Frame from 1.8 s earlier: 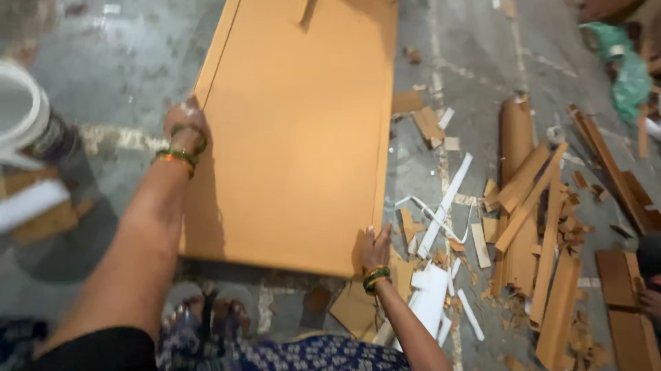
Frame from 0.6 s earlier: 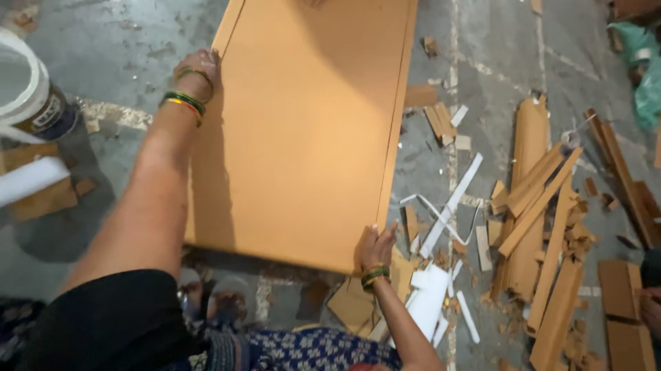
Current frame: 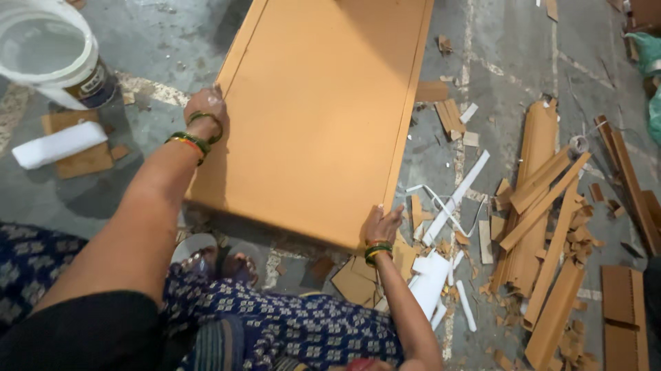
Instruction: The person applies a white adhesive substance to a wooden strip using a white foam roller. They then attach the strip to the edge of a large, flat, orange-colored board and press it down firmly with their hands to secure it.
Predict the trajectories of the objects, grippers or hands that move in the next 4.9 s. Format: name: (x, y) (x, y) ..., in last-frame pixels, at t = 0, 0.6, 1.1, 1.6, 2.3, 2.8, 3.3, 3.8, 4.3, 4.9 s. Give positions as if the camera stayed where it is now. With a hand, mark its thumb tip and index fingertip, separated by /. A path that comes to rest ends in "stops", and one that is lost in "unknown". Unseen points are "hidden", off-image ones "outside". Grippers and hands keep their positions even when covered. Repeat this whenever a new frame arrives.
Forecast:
long orange-brown edge strip: (222, 82) (217, 94) (238, 78) (246, 59) (232, 87) (231, 76) (236, 87) (220, 80) stops
left hand: (219, 87)/(216, 102) (199, 112)/(201, 129) (242, 121)/(231, 91) (276, 58)/(267, 25) (226, 167)/(223, 134) (224, 33)/(206, 26) (249, 34)/(227, 30) (224, 77)/(211, 69) (202, 158)/(185, 140) (215, 139)/(201, 132)

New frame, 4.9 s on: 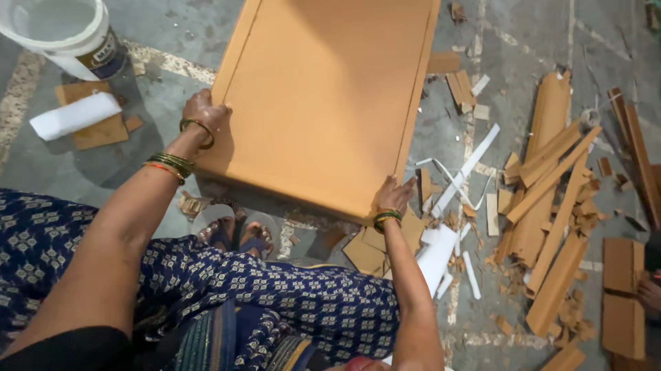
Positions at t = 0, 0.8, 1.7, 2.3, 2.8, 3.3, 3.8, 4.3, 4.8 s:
long orange-brown edge strip: (233, 52) (243, 49) (227, 57) (230, 69) (237, 63) (242, 60) (254, 46) (239, 42) (226, 59)
left hand: (229, 108)/(216, 101) (239, 52)/(233, 53) (250, 24)/(231, 26) (254, 31)/(233, 23) (257, 65)/(244, 37) (247, 101)/(222, 67) (275, 19)/(264, 14) (249, 42)/(234, 39) (222, 122)/(198, 93)

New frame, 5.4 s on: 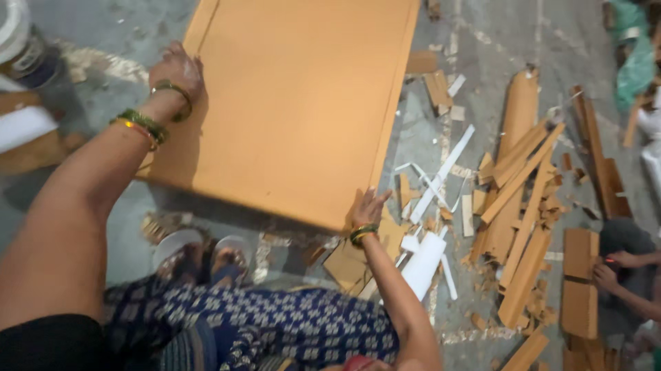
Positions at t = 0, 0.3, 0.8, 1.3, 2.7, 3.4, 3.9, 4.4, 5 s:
long orange-brown edge strip: (188, 49) (205, 43) (181, 53) (190, 50) (208, 36) (215, 11) (208, 7) (201, 32) (182, 58)
left hand: (196, 59)/(174, 50) (220, 10)/(207, 14) (184, 100)/(157, 59) (194, 83)/(173, 76) (196, 147)/(162, 102) (211, 48)/(188, 54) (218, 5)/(199, 20) (220, 2)/(200, 7) (182, 78)/(156, 41)
right hand: (369, 190)/(393, 190) (370, 192)/(387, 193) (370, 182)/(392, 187) (370, 194)/(395, 195) (360, 206)/(377, 205) (361, 202)/(385, 203) (361, 197)/(385, 198) stops

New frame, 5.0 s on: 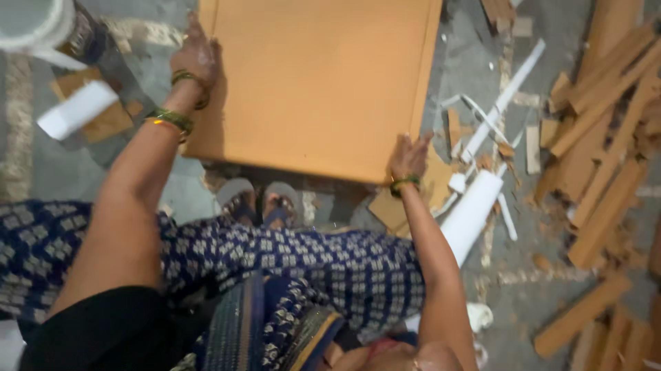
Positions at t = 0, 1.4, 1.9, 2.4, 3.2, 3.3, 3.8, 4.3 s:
long orange-brown edge strip: (206, 21) outside (210, 2) outside outside outside outside outside
left hand: (209, 41)/(180, 7) (199, 74)/(195, 61) (214, 54)/(210, 42) (217, 34)/(214, 15) (217, 8)/outside outside outside outside
right hand: (402, 136)/(430, 134) (412, 138)/(443, 136) (414, 137)/(443, 135) (412, 137)/(441, 133) (413, 141)/(440, 136) (411, 140)/(438, 135) (414, 152)/(436, 146) (411, 146)/(441, 140)

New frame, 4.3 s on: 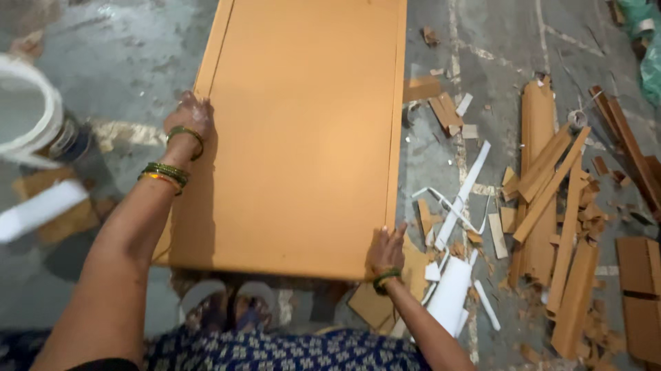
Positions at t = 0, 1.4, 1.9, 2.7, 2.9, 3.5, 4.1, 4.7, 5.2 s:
long orange-brown edge strip: (197, 108) (190, 123) (191, 112) (203, 110) (198, 107) (182, 132) (187, 144) (198, 110) (190, 125)
left hand: (208, 100)/(192, 101) (268, 209)/(278, 183) (205, 118)/(183, 94) (219, 84)/(206, 58) (213, 97)/(197, 75) (187, 176)/(169, 160) (175, 216)/(170, 213) (205, 87)/(199, 98) (187, 122)/(185, 139)
right hand: (381, 232)/(406, 225) (325, 243)/(343, 217) (322, 241)/(341, 214) (319, 241)/(339, 212) (318, 238)/(339, 211) (314, 229)/(337, 204) (328, 238)/(352, 212) (390, 233)/(411, 223) (389, 230)/(412, 224)

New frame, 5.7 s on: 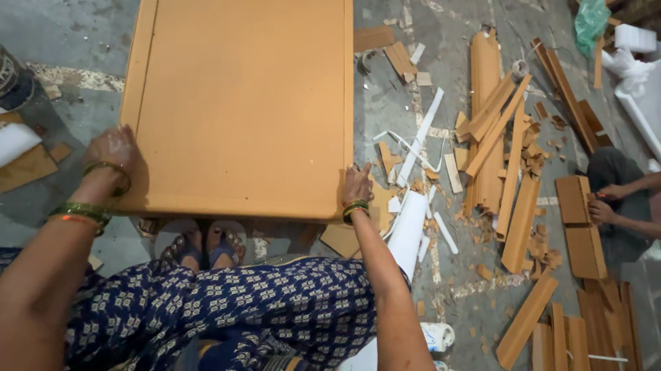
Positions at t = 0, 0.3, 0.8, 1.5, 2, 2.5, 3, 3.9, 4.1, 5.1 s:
long orange-brown edge strip: (137, 64) (126, 72) (93, 112) stops
left hand: (127, 143)/(123, 137) (117, 161)/(102, 166) (236, 195)/(230, 178) (237, 197)/(231, 181) (286, 263)/(296, 225) (225, 198)/(237, 179) (223, 199)/(236, 175) (243, 207)/(242, 195) (244, 203)/(242, 199) (267, 240)/(259, 235)
right hand: (350, 169)/(372, 164) (344, 165)/(368, 157) (342, 152)/(304, 150) (372, 160)/(311, 135) (327, 172)/(288, 153) (367, 175)/(336, 151) (302, 172)/(294, 165) (301, 170)/(293, 163) stops

